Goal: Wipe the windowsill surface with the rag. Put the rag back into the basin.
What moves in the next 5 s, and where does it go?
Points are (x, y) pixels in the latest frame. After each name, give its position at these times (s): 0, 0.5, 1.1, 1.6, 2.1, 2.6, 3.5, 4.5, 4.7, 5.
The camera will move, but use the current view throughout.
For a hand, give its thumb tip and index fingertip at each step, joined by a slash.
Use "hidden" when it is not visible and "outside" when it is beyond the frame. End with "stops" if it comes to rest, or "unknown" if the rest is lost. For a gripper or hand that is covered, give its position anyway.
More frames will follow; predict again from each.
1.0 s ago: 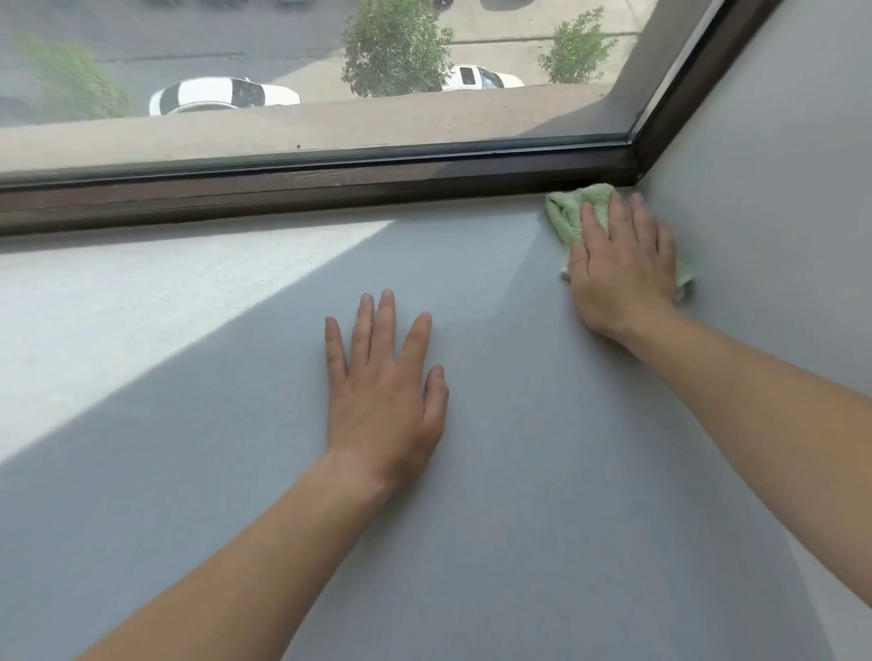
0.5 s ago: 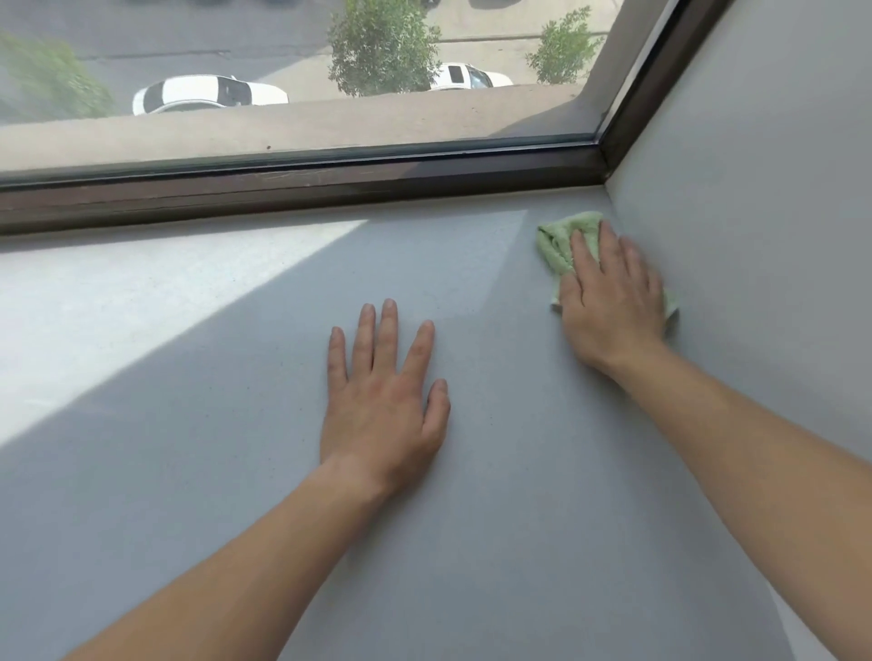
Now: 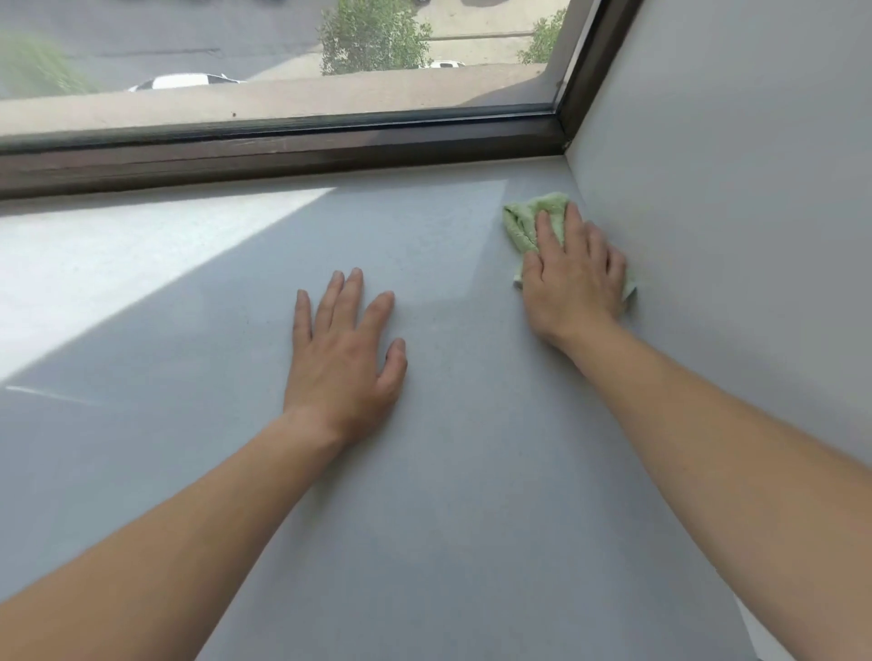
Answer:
light green rag: (559, 245) (559, 329) (604, 427) (653, 487) outside outside hidden hidden hidden hidden
left hand: (397, 340)/(386, 292) (411, 480)/(394, 422) (437, 563)/(417, 486) (442, 577)/(421, 490) outside/(309, 652) outside unknown
right hand: (536, 253)/(549, 214) (532, 336)/(552, 293) (587, 451)/(592, 396) (627, 510)/(642, 447) outside/(579, 623) outside unknown

